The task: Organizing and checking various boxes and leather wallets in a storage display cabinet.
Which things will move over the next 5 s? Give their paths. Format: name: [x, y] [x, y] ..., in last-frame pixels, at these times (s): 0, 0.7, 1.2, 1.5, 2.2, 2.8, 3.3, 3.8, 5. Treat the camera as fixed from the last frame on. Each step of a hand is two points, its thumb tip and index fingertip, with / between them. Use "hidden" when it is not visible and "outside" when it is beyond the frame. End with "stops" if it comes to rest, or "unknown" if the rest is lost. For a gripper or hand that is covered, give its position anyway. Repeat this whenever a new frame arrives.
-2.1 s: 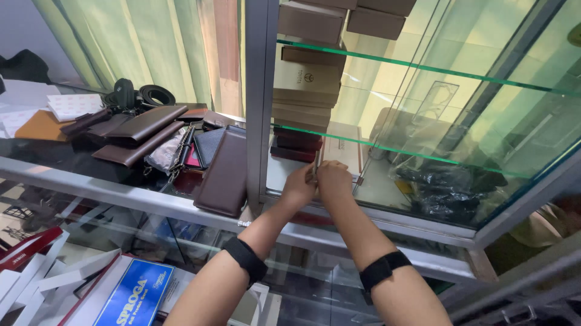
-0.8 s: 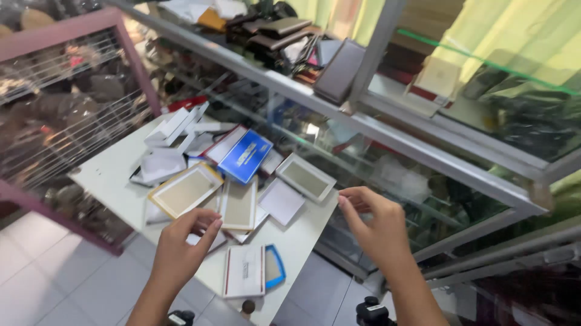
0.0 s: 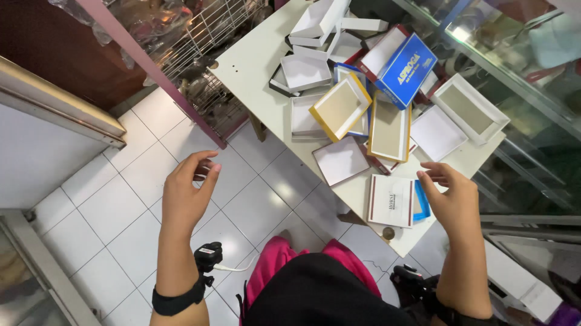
blue ASPROGA box lid: [407, 70] [407, 70] [407, 70] [398, 73] [457, 98] [422, 108] [427, 96] stops
yellow-edged box tray: [340, 107] [340, 107] [340, 107] [340, 107] [334, 97] [334, 71] [330, 52] [327, 55] [325, 32]
yellow-edged box tray: [389, 129] [389, 129] [389, 129] [389, 129] [389, 129] [389, 129] [383, 109] [391, 98] [372, 43]
long red and white HORSE lid: [381, 54] [381, 54] [381, 54] [381, 54] [381, 54] [381, 54] [381, 54] [381, 54] [382, 16]
left hand: [218, 168]/[214, 154] [242, 67]/[242, 57] [282, 17]/[287, 10] [303, 19]/[310, 15] [329, 72]/[337, 68] [315, 68]/[321, 63] [309, 56]/[312, 50] [303, 65]/[307, 60] [307, 67]/[315, 60]
right hand: [420, 174]/[424, 164] [410, 107]/[411, 103] [408, 91]/[414, 87] [398, 96]/[408, 109] [434, 129]/[447, 130] [391, 136]/[401, 130] [361, 143]/[368, 141] [379, 139]/[383, 139] [371, 80]/[372, 77]

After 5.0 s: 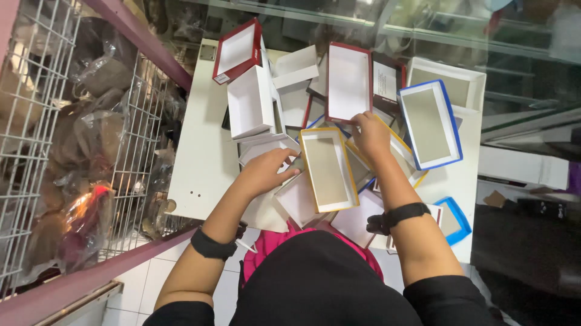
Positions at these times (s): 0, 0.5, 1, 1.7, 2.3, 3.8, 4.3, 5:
long red and white HORSE lid: [349, 82] [343, 90] [334, 66] stops
small square red box lid: [237, 51] [237, 51] [237, 51] [232, 59] [242, 65] [213, 101] [207, 102] [207, 102]
small square white box: [249, 101] [248, 95] [251, 96] [260, 116] [260, 116] [260, 116] [260, 116] [255, 121]
long white box tray: hidden hidden [278, 107] [283, 110] [313, 92] [363, 115] [366, 119] [368, 115]
long white box tray: hidden hidden hidden hidden [264, 91] [264, 91] [269, 81] [268, 123]
left hand: [297, 173]/[296, 157] [259, 144]/[254, 123] [255, 137]/[249, 126] [248, 77]/[241, 76] [263, 91]/[258, 85] [260, 115]/[236, 100] [266, 102]/[258, 84] [248, 105]/[246, 98]
right hand: [354, 128]/[353, 123] [356, 136]/[353, 129] [289, 148]/[278, 123] [307, 145]/[303, 134] [340, 152]/[331, 140] [377, 162]/[378, 155] [377, 169]/[379, 155] [364, 164]/[361, 158]

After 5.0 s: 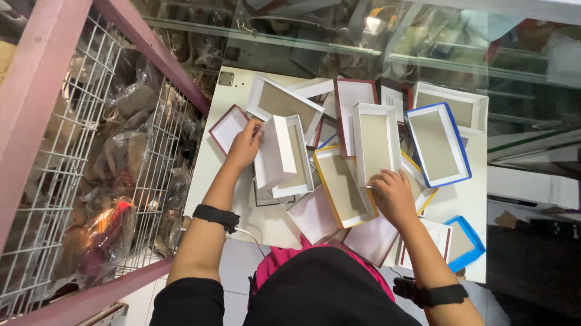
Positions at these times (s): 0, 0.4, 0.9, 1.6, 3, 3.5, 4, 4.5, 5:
small square white box: [275, 152] [255, 157] [270, 167] [252, 188] [233, 200] stops
long white box tray: [377, 145] [394, 144] [414, 147] [403, 151] [409, 152] [409, 152] [423, 147] [436, 150] [431, 158]
left hand: [262, 133]/[261, 126] [246, 138]/[242, 133] [253, 147]/[250, 144] [251, 164]/[252, 163] [241, 162]/[228, 165] [268, 165]/[261, 158] [268, 161]/[268, 157] [271, 163]/[268, 159] [276, 163]/[261, 152]
right hand: [373, 191]/[370, 185] [385, 193]/[380, 188] [393, 189]/[393, 184] [380, 195]/[385, 182] [362, 214]/[359, 202] [377, 198]/[378, 188] [412, 193]/[415, 185] [423, 197]/[425, 189] [409, 199]/[412, 187]

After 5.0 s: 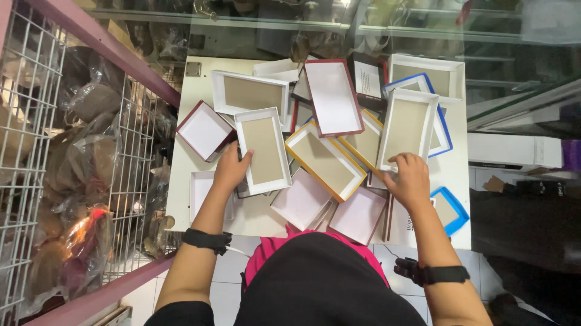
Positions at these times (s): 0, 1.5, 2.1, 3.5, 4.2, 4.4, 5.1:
long red and white HORSE lid: [333, 97] [363, 105] [370, 97] [342, 97] stops
long white box tray: [262, 150] [264, 151] [259, 159] [218, 182] [233, 159] [244, 167] [238, 156]
left hand: [251, 151]/[236, 141] [245, 161]/[235, 143] [240, 168]/[235, 151] [215, 181]/[209, 171] [229, 165]/[221, 147] [227, 174]/[228, 162] [231, 159]/[228, 158]
right hand: [389, 174]/[390, 162] [404, 140]/[399, 131] [399, 140]/[401, 135] [363, 144]/[361, 138] [362, 148]/[365, 130] [364, 148]/[369, 129] [367, 151]/[372, 131]

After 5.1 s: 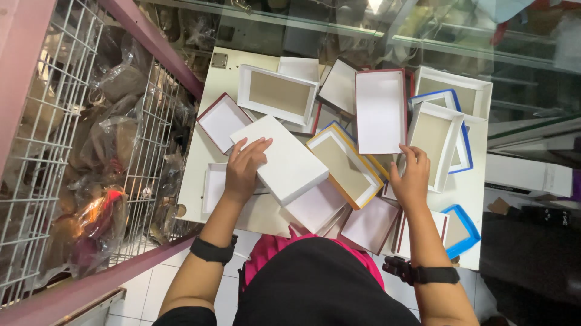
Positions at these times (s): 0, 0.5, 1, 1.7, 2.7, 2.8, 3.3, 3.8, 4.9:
long red and white HORSE lid: [380, 111] [380, 111] [380, 111] [380, 111] [380, 111] [380, 111] [380, 111] [382, 106] [312, 104]
long white box tray: [280, 158] [255, 141] [272, 140] [269, 126] [249, 90] [269, 104] [282, 114] [288, 115] [306, 157]
dark brown long leather wallet: hidden hidden hidden outside [280, 114] [276, 115] [283, 115] [288, 116] [308, 160]
left hand: [263, 159]/[262, 158] [249, 150]/[235, 129] [254, 141]/[257, 121] [252, 139]/[251, 118] [233, 109]/[249, 92] [232, 112]/[247, 92] [274, 130]/[265, 99] [278, 127]/[265, 97] [268, 112]/[294, 100]
right hand: [393, 165]/[401, 146] [426, 138]/[438, 120] outside outside [303, 176]/[281, 167] [301, 181]/[273, 171] [294, 184]/[274, 165] [359, 162]/[359, 135] [374, 134]/[358, 118]

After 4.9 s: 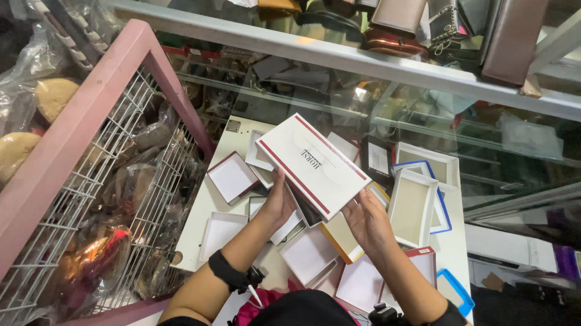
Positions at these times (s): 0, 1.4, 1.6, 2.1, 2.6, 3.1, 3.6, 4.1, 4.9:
long red and white HORSE lid: [313, 166] [325, 176] [336, 183] [367, 228] [390, 249] [419, 272] [426, 323] [402, 298] [349, 218]
long white box tray: [307, 208] hidden hidden hidden hidden hidden hidden hidden [327, 219]
left hand: [279, 169]/[299, 163] [312, 180]/[317, 169] [321, 182]/[327, 172] [352, 222]/[357, 207] [374, 248]/[369, 222] [398, 282]/[396, 248] [409, 322]/[408, 296] [385, 269]/[395, 267] [316, 199]/[351, 202]
right hand: [363, 189]/[350, 177] [345, 191]/[340, 183] [354, 199]/[350, 190] [384, 239]/[383, 227] [407, 257]/[402, 243] [449, 281]/[435, 261] [462, 310]/[451, 292] [433, 292]/[444, 269] [330, 266]/[357, 213]

